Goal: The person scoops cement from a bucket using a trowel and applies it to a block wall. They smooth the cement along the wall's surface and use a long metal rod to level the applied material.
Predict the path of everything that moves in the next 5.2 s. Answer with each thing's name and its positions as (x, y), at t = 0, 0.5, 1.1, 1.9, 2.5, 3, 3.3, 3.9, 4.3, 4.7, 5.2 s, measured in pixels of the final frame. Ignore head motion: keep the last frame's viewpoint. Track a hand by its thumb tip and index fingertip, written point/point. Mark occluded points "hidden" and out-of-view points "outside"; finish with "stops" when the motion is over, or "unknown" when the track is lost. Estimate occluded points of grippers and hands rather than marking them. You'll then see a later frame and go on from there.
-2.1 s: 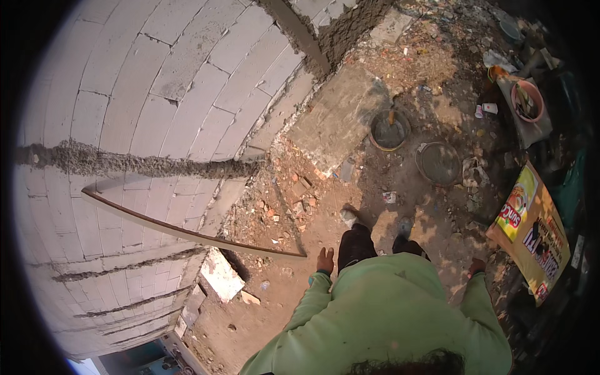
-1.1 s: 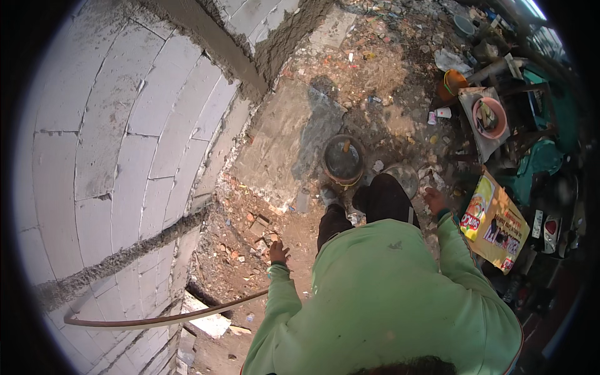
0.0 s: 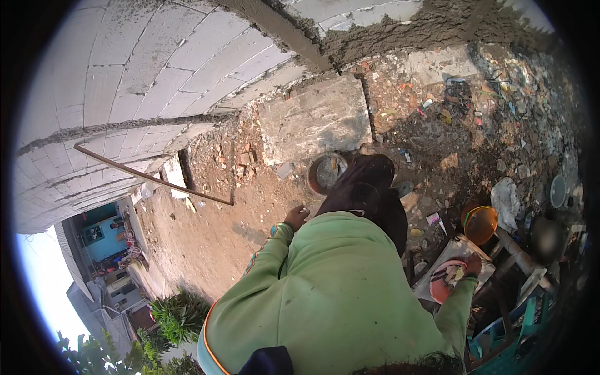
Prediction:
cement-stained flat board: (314, 120) (314, 120) (314, 120) (318, 122) (284, 133) (250, 137) stops
trowel with yellow handle: (333, 165) (333, 165) (333, 165) (333, 165) (333, 165) (333, 165) (333, 165) (333, 165) (333, 162) (328, 151) (355, 88)
left hand: (309, 211)/(303, 205) (339, 203)/(337, 206) (365, 163)/(363, 168) (304, 159)/(312, 159) (275, 143)/(272, 151) (274, 180)/(270, 192) (384, 204)/(385, 214) (358, 187)/(357, 195) (326, 181)/(319, 194) (311, 176)/(303, 180) (327, 139)/(309, 144)
right hand: (470, 255)/(471, 252) (448, 157)/(449, 152) (377, 122)/(380, 122) (355, 100)/(362, 108) (340, 108)/(344, 115) (276, 132)/(283, 135) (373, 122)/(375, 118) (379, 124)/(376, 121) (344, 161)/(338, 161) (324, 141)/(322, 137) (365, 89)/(364, 88)

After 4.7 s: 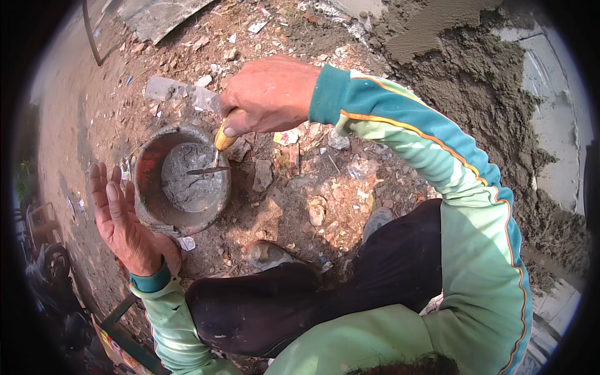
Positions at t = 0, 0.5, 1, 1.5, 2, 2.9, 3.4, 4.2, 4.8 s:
trowel with yellow handle: (217, 155) (402, 126) (453, 28) (427, 62) outside (418, 44) (406, 60) (390, 70) (403, 74)
left hand: (106, 189)/(96, 167) (232, 168)/(158, 98) (243, 163)/(202, 108) (243, 167)/(204, 111) (238, 163)/(201, 110) (230, 172)/(192, 122) (234, 170)/(196, 121) (234, 174)/(198, 127) (236, 171)/(201, 125)
right hand: (236, 130)/(244, 114) (408, 149)/(406, 144) (441, 39)/(435, 40) (420, 73)/(412, 72) outside (412, 56)/(401, 57) (399, 74)/(386, 74) (388, 87)/(373, 87) (401, 94)/(385, 93)

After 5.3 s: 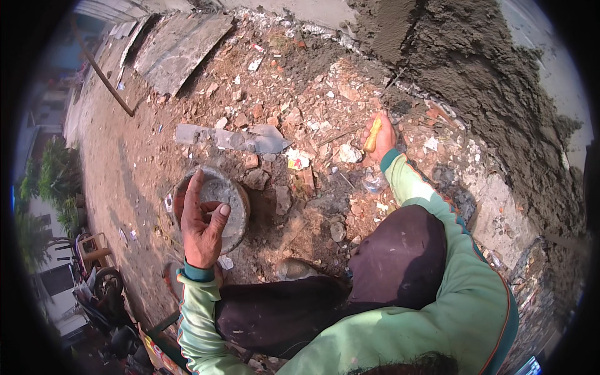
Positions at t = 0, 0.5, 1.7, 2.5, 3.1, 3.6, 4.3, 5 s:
trowel with yellow handle: (386, 92) (386, 90) outside (377, 19) (385, 145) (399, 130) (408, 172) (356, 219)
cement bucket with yellow wire handle: (212, 210) (212, 210) (212, 210) (212, 210) (209, 215) (215, 208) (305, 186) (349, 148)
left hand: (227, 206)/(200, 173) (230, 206)/(202, 173) (223, 221)/(190, 178) (221, 219)/(190, 177) (166, 212)/(156, 211) (151, 228)/(151, 221) (138, 168)/(141, 136) (272, 188)/(263, 164)
right hand: (383, 110)/(372, 115) (388, 106)/(376, 111) (358, 8)/(370, 3) (358, 41)/(364, 34) (391, 167)/(392, 164) (400, 155)/(405, 153) (416, 203)/(419, 192) (384, 228)/(381, 216)

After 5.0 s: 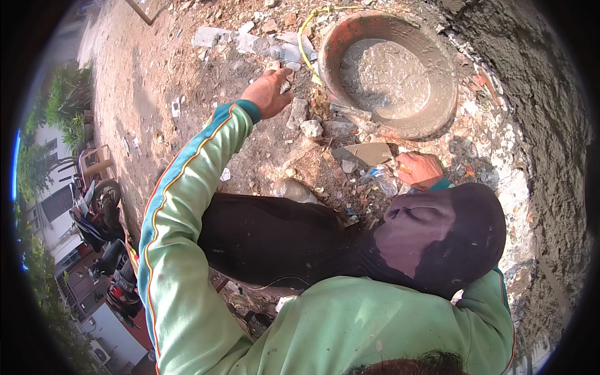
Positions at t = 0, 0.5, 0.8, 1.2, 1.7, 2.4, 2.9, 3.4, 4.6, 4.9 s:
trowel with yellow handle: (375, 156) (422, 167) (440, 169) (460, 176) (462, 169) (422, 60) (411, 109) (487, 86) (475, 71) (473, 57)
small white stone: (311, 128) (320, 133) (316, 129) (314, 116) (296, 133) (316, 130) (306, 120) (311, 110) (460, 49) (460, 49)
flat stone fragment: (297, 113) (299, 108) (301, 104) (302, 100) (307, 148) (331, 134) (327, 129) (356, 128) (473, 77) (473, 77)
left hand: (292, 96)/(288, 69) (315, 147)/(304, 123) (326, 140)/(314, 125) (323, 127)/(309, 103) (301, 149)/(304, 124) (308, 142)/(330, 87) (305, 135)/(330, 86) (350, 136)/(379, 72) (237, 92)/(206, 58) (242, 86)/(220, 52)
right hand: (402, 174)/(402, 161) (429, 198)/(436, 189) (431, 198)/(437, 193) (438, 196)/(443, 190) (449, 188)/(464, 184) (453, 101)/(457, 89) (436, 116)/(431, 123) (491, 101)/(497, 93) (474, 98)/(479, 93) (478, 81)/(480, 77)

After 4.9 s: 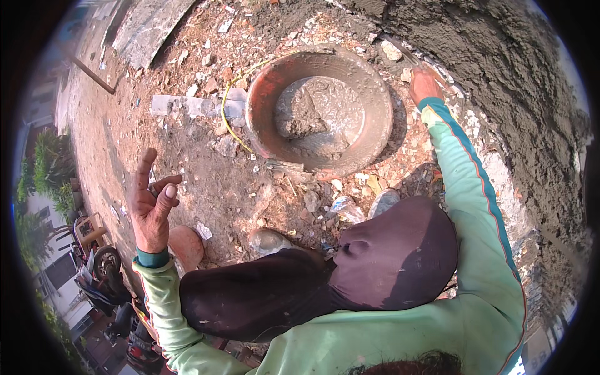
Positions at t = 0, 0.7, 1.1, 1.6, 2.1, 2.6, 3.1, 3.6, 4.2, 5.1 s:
trowel with yellow handle: (405, 54) (426, 88) (452, 105) (437, 131) (329, 127) (400, 105) (435, 110) (419, 111) (431, 112) (350, 79)
rough grey concrete chunk: (226, 146) (226, 146) (227, 141) (230, 164) (246, 176) (231, 190) (167, 199) (341, 47) (409, 77) (409, 77)
left hand: (171, 186)/(151, 152) (209, 175)/(197, 157) (231, 155)/(220, 131) (232, 170)/(221, 163) (246, 184)/(236, 170) (234, 196)/(223, 187) (169, 207)/(160, 195) (371, 57)/(360, 25) (242, 106)/(221, 58) (260, 138)/(260, 129)
right hand: (417, 78)/(419, 73) (444, 113)/(448, 108) (450, 144)/(452, 137) (443, 180)/(451, 164) (345, 137)/(349, 133) (432, 129)/(420, 125) (449, 129)/(443, 133) (423, 123)/(429, 131) (438, 131)/(431, 137) (389, 97)/(390, 91)

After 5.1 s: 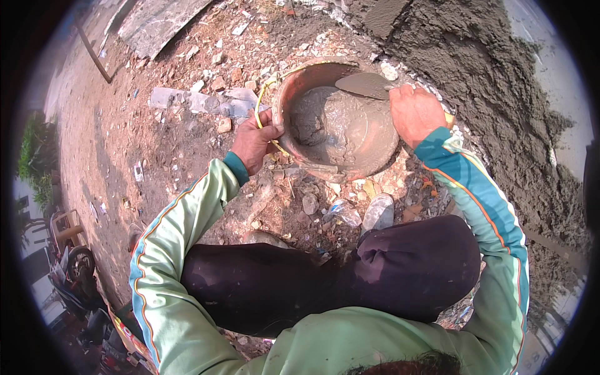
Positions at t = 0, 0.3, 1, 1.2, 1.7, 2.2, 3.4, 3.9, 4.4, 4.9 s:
trowel with yellow handle: (370, 86) (351, 146) (414, 72) (420, 74) (344, 178) (432, 99) (443, 124) (356, 144) (391, 180) (430, 135)
cement bucket with yellow wire handle: (337, 119) (355, 125) (292, 154) (303, 148) (332, 149) (321, 145) (334, 147) (341, 147) (331, 148) (342, 146)
left hand: (282, 127)/(283, 119) (316, 147)/(316, 133) (223, 154)/(227, 146) (242, 139)/(246, 129) (298, 130)/(294, 116) (273, 124)/(272, 111) (295, 128)/(291, 112) (313, 128)/(312, 114) (292, 130)/(289, 116) (315, 133)/(312, 115)
right hand: (402, 105)/(403, 100) (360, 155)/(365, 156) (428, 80)/(429, 87) (447, 98)/(445, 100) (362, 184)/(363, 175) (443, 106)/(441, 112) (455, 134)/(454, 140) (374, 161)/(376, 155) (416, 194)/(413, 192) (454, 160)/(454, 153)

